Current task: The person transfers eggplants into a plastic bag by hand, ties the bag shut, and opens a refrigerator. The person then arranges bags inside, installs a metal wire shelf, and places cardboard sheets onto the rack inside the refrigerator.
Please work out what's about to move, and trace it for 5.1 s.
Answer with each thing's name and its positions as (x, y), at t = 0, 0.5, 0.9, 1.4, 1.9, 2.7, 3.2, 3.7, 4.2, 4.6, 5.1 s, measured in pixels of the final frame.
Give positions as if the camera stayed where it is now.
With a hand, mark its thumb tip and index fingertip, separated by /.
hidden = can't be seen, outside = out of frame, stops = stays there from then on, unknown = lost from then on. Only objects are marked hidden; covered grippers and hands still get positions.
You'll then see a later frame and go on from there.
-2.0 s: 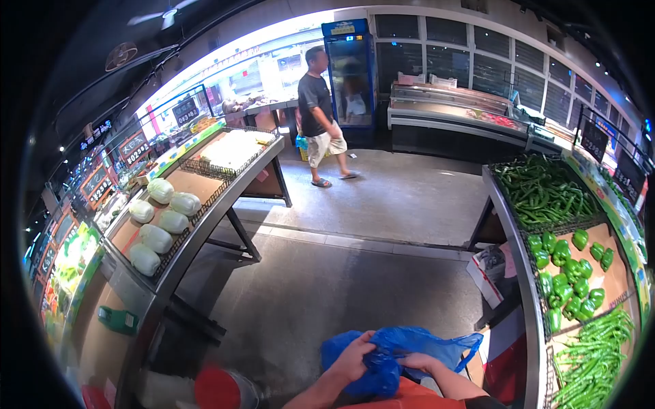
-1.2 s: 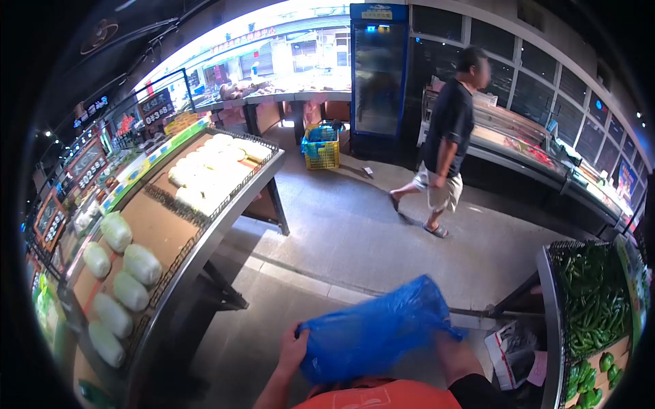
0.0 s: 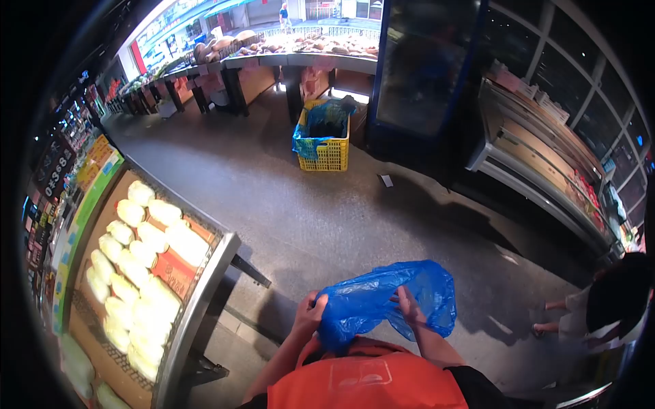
blue plastic bag: (384, 300) (361, 192) (351, 150) (324, 136) (307, 145) (311, 168) (303, 175) (304, 168) (300, 165) (293, 175) (300, 191)
pair of purple eggplants: hidden hidden hidden hidden hidden hidden (321, 153) (318, 148) (317, 121) (304, 176) (311, 185)
left hand: (324, 296)/(327, 299) (310, 181)/(315, 186) (314, 149)/(314, 152) (304, 149)/(305, 153) (300, 160)/(301, 165) (312, 166)/(314, 172) (308, 167)/(309, 172) (314, 160)/(308, 169) (309, 173)/(304, 179) (312, 179)/(304, 182) (311, 196)/(305, 203)
right hand: (398, 286)/(393, 287) (367, 205)/(367, 201) (358, 143)/(354, 140) (321, 126)/(314, 127) (309, 128)/(304, 129) (322, 137)/(316, 136) (327, 147)/(319, 148) (325, 142)/(318, 144) (332, 106)/(327, 111) (312, 164)/(307, 171) (321, 174)/(315, 179)

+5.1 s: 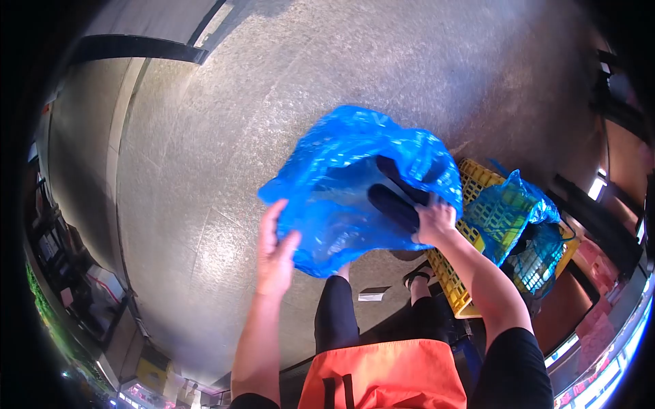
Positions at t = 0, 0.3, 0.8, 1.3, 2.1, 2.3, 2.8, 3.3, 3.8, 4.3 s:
blue plastic bag: (353, 186) (370, 187) (359, 205) (381, 201) (433, 223) (421, 218) (410, 214) (405, 212) (422, 215) (429, 220)
pair of purple eggplants: hidden hidden hidden hidden (493, 253) (493, 253) (485, 255) (488, 251) (501, 265) (530, 311)
left hand: (299, 233)/(285, 200) (373, 262)/(381, 232) (331, 296)/(340, 274) (351, 234)/(353, 219) (403, 228)/(384, 195) (400, 244)/(378, 214) (390, 247)/(373, 223) (382, 262)/(363, 247) (387, 257)/(374, 240) (385, 247)/(376, 233)
right hand: (416, 239)/(417, 210) (375, 214)/(371, 197) (404, 197)/(402, 187) (387, 190)/(385, 183) (503, 269)/(507, 261) (489, 252)/(491, 238) (476, 275)/(471, 255) (479, 278)/(472, 257) (491, 292)/(483, 272) (499, 362)/(500, 334)

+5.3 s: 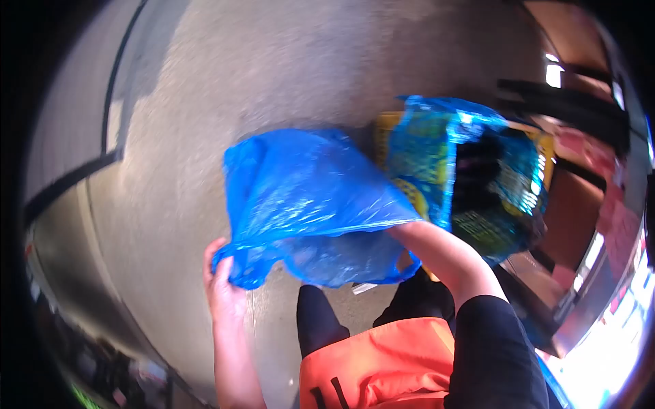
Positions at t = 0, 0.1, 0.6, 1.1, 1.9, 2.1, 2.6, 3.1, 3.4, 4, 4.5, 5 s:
blue plastic bag: (312, 202) (323, 195) (340, 198) (323, 207) (338, 200) (351, 193) (337, 190) (347, 190) (337, 198) (320, 208) (338, 206) (341, 219)
long purple eggplant: hidden hidden hidden (435, 158) (438, 159) (473, 192) (325, 235) hidden hidden hidden hidden hidden
pair of purple eggplants: hidden hidden hidden hidden hidden hidden hidden (520, 169) (496, 164) (494, 162) (501, 144) (517, 149)
left hand: (227, 255)/(221, 241) (223, 244)/(223, 232) (244, 238)/(244, 227) (271, 240)/(256, 232) (284, 237)/(269, 225) (294, 242)/(272, 221) (289, 260)/(280, 242) (247, 240)/(237, 222) (253, 233)/(239, 216) (271, 221)/(255, 205) (313, 235)/(300, 220) (317, 240)/(311, 224)
right hand: (359, 211)/(355, 201) (389, 232)/(387, 223) (469, 195)/(469, 185) (462, 142)/(461, 136) (462, 175)/(464, 156) (497, 220)/(497, 209) (353, 264)/(353, 231) (434, 268)/(426, 267) (483, 152)/(480, 153) (496, 153)/(483, 151) (505, 142)/(488, 129) (522, 158)/(504, 135)

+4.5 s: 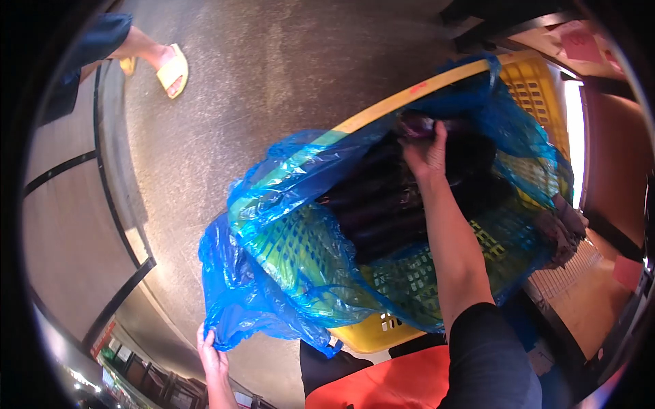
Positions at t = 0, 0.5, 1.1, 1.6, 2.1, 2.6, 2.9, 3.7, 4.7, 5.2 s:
blue plastic bag: (244, 297) (246, 307) (246, 298) (251, 290) (250, 281) (237, 279) (232, 291) (224, 334) (243, 333) (243, 333)
pair of purple eggplants: (435, 128) (455, 128) (467, 145) (453, 227) outside (220, 338) hidden hidden hidden hidden
left hand: (211, 330)/(206, 320) (213, 334)/(210, 323) (211, 335)/(208, 325) (209, 337)/(199, 325) (191, 345)/(184, 337) (196, 354)/(198, 345) (187, 363)/(187, 352) outside/(180, 407) unknown
right hand: (442, 121)/(416, 110) (475, 137)/(435, 108) (488, 148)/(452, 123) (481, 223)/(447, 200) outside (257, 356)/(261, 329) (255, 297)/(245, 282) outside outside outside

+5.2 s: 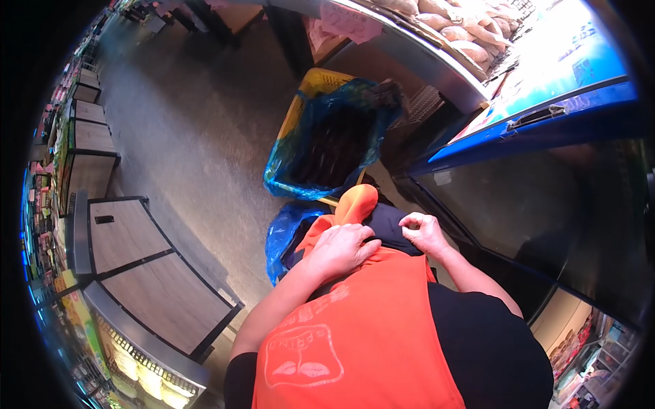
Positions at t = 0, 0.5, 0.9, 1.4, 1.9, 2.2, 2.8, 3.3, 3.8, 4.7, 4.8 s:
black smartphone: hidden (424, 231) (435, 216) (436, 214) (442, 216) (437, 222) (420, 229) hidden hidden hidden hidden
left hand: (376, 244)/(369, 238) (374, 241)/(370, 238) (374, 239)/(370, 237) (373, 238)/(369, 235) (375, 241)/(371, 236) (378, 241)/(374, 237) (385, 239)/(380, 234) (375, 218)/(374, 213) (344, 220)/(345, 219) (319, 159)/(323, 161) (315, 164)/(318, 165)
right hand: (403, 231)/(403, 223) (431, 236)/(429, 228) (459, 221)/(458, 219) (460, 216)/(459, 215) (467, 216)/(464, 217) (462, 228)/(461, 225) (428, 238)/(426, 229) (412, 217)/(410, 213) (345, 153)/(348, 151) (324, 162)/(329, 170) (335, 152)/(341, 156)

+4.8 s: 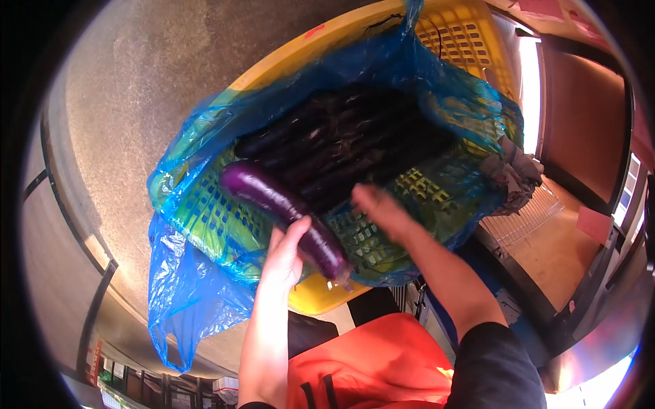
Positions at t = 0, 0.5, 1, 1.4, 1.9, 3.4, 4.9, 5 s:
blue plastic bag: (194, 291) (194, 291) (194, 291) (194, 291) (194, 291) (157, 307) (190, 272) (190, 268)
long purple eggplant: (287, 215) (301, 262) (272, 293) (273, 299) (246, 336) (182, 327) hidden hidden
long purple eggplant: hidden (413, 149) (412, 145) (398, 156) (274, 337) (178, 319) hidden hidden
left hand: (301, 218)/(304, 209) (312, 292)/(327, 266) (288, 336)/(297, 297) (287, 340)/(303, 304) (260, 364)/(261, 328) (167, 360)/(168, 356) (150, 352)/(145, 342) (151, 349)/(146, 341)
right hand: (355, 193)/(355, 194) (385, 158)/(400, 166) (388, 154)/(399, 164) (391, 146)/(388, 156) outside/(296, 378) (195, 351)/(190, 318) (326, 155)/(328, 136) (319, 130)/(314, 109)

